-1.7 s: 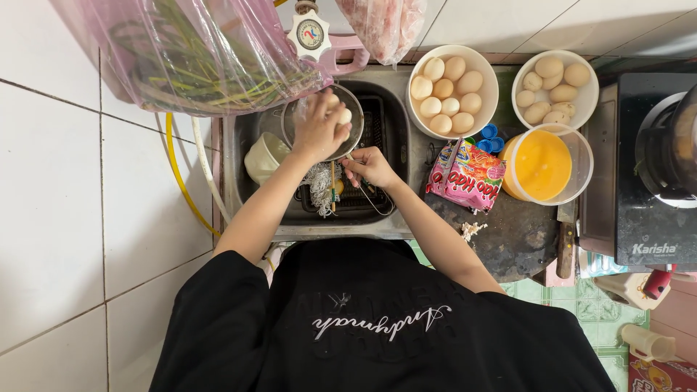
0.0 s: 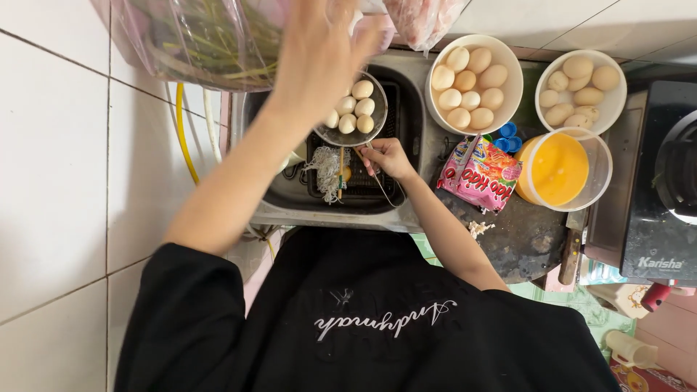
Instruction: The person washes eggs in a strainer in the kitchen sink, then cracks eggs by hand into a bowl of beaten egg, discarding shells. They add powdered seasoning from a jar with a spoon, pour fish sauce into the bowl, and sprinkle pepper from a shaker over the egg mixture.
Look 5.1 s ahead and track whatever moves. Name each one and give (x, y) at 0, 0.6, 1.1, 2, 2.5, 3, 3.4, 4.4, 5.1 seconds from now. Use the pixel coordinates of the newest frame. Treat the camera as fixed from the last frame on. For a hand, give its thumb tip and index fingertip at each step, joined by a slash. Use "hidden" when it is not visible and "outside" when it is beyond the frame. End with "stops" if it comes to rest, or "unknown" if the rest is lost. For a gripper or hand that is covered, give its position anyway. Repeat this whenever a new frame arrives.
metal mesh strainer with eggs: (347, 107) (342, 123) (341, 127) (337, 116) stops
hollow eggshell with open top: (442, 77) (442, 77) (442, 77) (442, 77) (442, 77) (442, 77) (442, 77) (460, 73) (426, 131)
right hand: (364, 150)/(358, 152) (360, 163)/(355, 165) (356, 162)/(355, 165) (357, 169)/(348, 144) (373, 189)/(366, 170) (484, 224)/(483, 213) (545, 237)/(544, 227) (564, 235)/(561, 226) (571, 204)/(565, 202)

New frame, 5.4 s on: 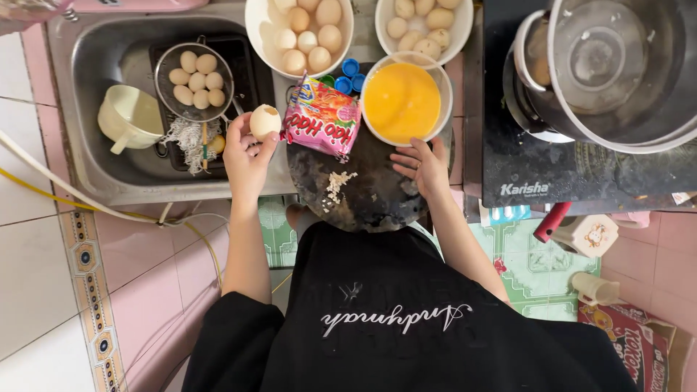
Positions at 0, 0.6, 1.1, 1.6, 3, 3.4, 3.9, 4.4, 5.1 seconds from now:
hollow eggshell with open top: (265, 122) (353, 151) (405, 171) (419, 169) (394, 203) (406, 188) (412, 184) stops
plastic bowl of beaten egg: (406, 100) (405, 116) (406, 132) (402, 116) stops
blue bottle cap: (358, 83) (358, 83) (358, 83) (358, 83) (376, 69) (341, 137) (376, 180) stops
left hand: (276, 133)/(254, 115) (358, 172)/(338, 138) (406, 191)/(401, 154) (408, 185)/(421, 146) (371, 80)/(382, 57) (352, 150)/(352, 126) (377, 194)/(379, 172) (227, 160)/(218, 119) (255, 115)/(254, 114)
right hand: (416, 138)/(421, 134) (419, 153)/(433, 143) (423, 174)/(439, 158) (416, 186)/(429, 156) (399, 219)/(397, 190) (410, 203)/(410, 174) (413, 198)/(418, 173) (417, 198)/(424, 169) (412, 194)/(422, 166)

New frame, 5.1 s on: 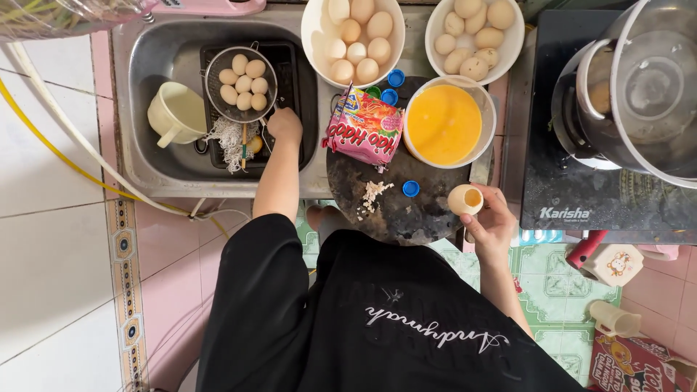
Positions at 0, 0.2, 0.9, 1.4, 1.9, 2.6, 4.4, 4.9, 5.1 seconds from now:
hollow eggshell with open top: (465, 200) (467, 201) (474, 200) (465, 206) (463, 212) (463, 212) (441, 203) (445, 201) (438, 202)
long metal spoon: (274, 109) (272, 112) (276, 112) (279, 112) (277, 134) (273, 129) (185, 43) (150, 82) (159, 78)
left hand: (289, 121)/(288, 119) (286, 123)/(284, 124) (277, 129)/(279, 135) (278, 128)/(278, 131) (271, 151)/(279, 156) (270, 165)/(266, 154) outside (107, 99)/(137, 89) (111, 99)/(140, 87)
right hand: (461, 215)/(472, 187) (462, 215)/(473, 188) (469, 214)/(480, 189) (461, 222)/(471, 194) (461, 226)/(468, 200) (460, 226)/(467, 199) (440, 218)/(446, 190) stops

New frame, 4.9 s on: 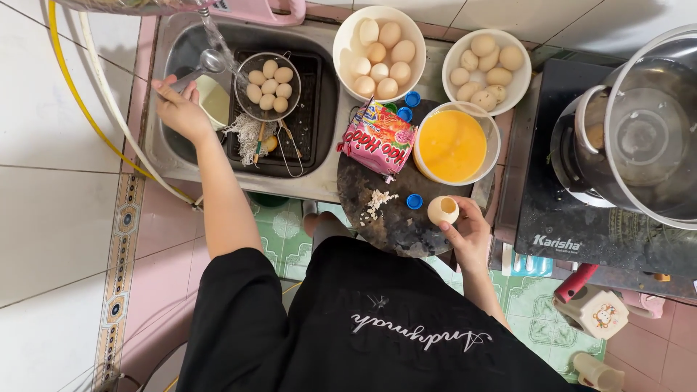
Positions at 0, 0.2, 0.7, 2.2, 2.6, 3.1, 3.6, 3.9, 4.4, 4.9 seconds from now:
hollow eggshell with open top: (443, 210) (437, 210) (437, 213) (444, 210) (446, 208) (453, 205) (455, 201) (461, 203) (459, 208) (461, 213)
long metal spoon: (193, 73) (201, 71) (204, 65) hidden (219, 77) (257, 135) (272, 146) (273, 140) (351, 135) (423, 165)
left hand: (153, 82)/(178, 78) (156, 83)/(181, 77) (157, 79)/(183, 71) outside (198, 18)/(196, 22) (257, 128)/(250, 126) (272, 152)/(270, 149) (274, 149)/(273, 141) (303, 154)/(318, 142) (399, 183)/(405, 175)
right hand: (439, 223)/(447, 201) (435, 224)/(444, 200) (434, 225)/(442, 201) (440, 222)/(450, 200) (441, 220)/(452, 199) (449, 216)/(461, 196) (447, 214)/(466, 191) (450, 217)/(473, 194) (450, 217)/(469, 200) (453, 223)/(471, 206)

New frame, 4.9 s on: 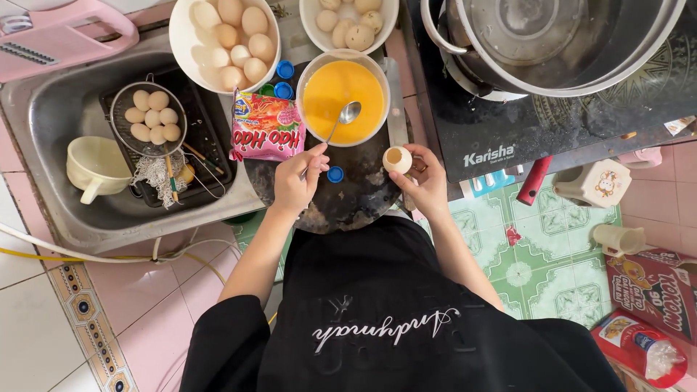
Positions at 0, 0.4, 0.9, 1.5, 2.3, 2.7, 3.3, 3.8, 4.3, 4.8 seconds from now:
hollow eggshell with open top: (396, 160) (398, 158) (401, 158) (400, 160) (370, 173) (365, 168) (362, 165) (359, 168) (359, 170) (377, 173)
plastic bowl of beaten egg: (343, 99) (343, 99) (343, 99) (343, 99) (343, 99) (343, 99) (343, 99) (343, 99) (343, 99) (343, 114)
long metal spoon: (335, 128) (341, 133) (327, 111) (341, 130) (310, 131) (307, 145) (288, 145) (290, 185) (282, 188) (305, 189)
left hand: (318, 157)/(323, 146) (317, 154)/(325, 145) (296, 132)/(306, 122) (341, 166)/(340, 153) (308, 184)/(307, 166) (306, 193)/(306, 178) (247, 173)/(265, 157) (249, 207)/(266, 197) (262, 208)/(244, 204) (276, 144)/(273, 136)
right hand: (392, 173)/(403, 148) (392, 172)/(405, 146) (395, 170)/(408, 145) (394, 174)/(408, 145) (362, 184)/(374, 160) (359, 178)/(372, 155) (356, 173)/(372, 146) (352, 180)/(368, 149) (358, 158)/(379, 132) (368, 140)/(386, 122)

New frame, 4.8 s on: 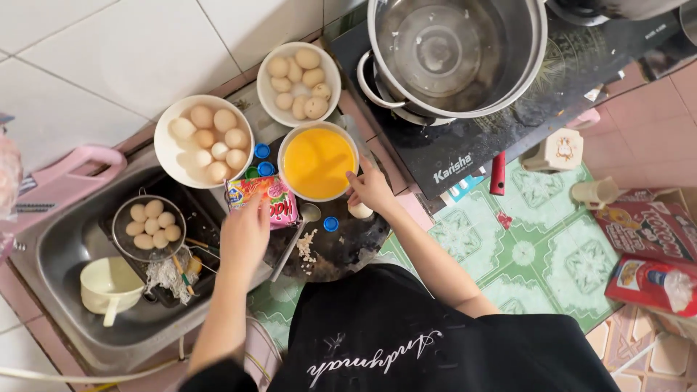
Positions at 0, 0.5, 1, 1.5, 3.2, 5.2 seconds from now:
plastic bowl of beaten egg: (318, 161) (316, 169) (367, 170) (467, 169) (513, 89) (513, 89)
left hand: (268, 204)/(263, 197) (286, 152)/(279, 153) (338, 145)/(331, 141) (439, 155)/(431, 148) outside unknown
right hand: (348, 174)/(358, 153) (354, 183)/(358, 157) (423, 186)/(416, 157) (532, 166)/(513, 140) outside outside

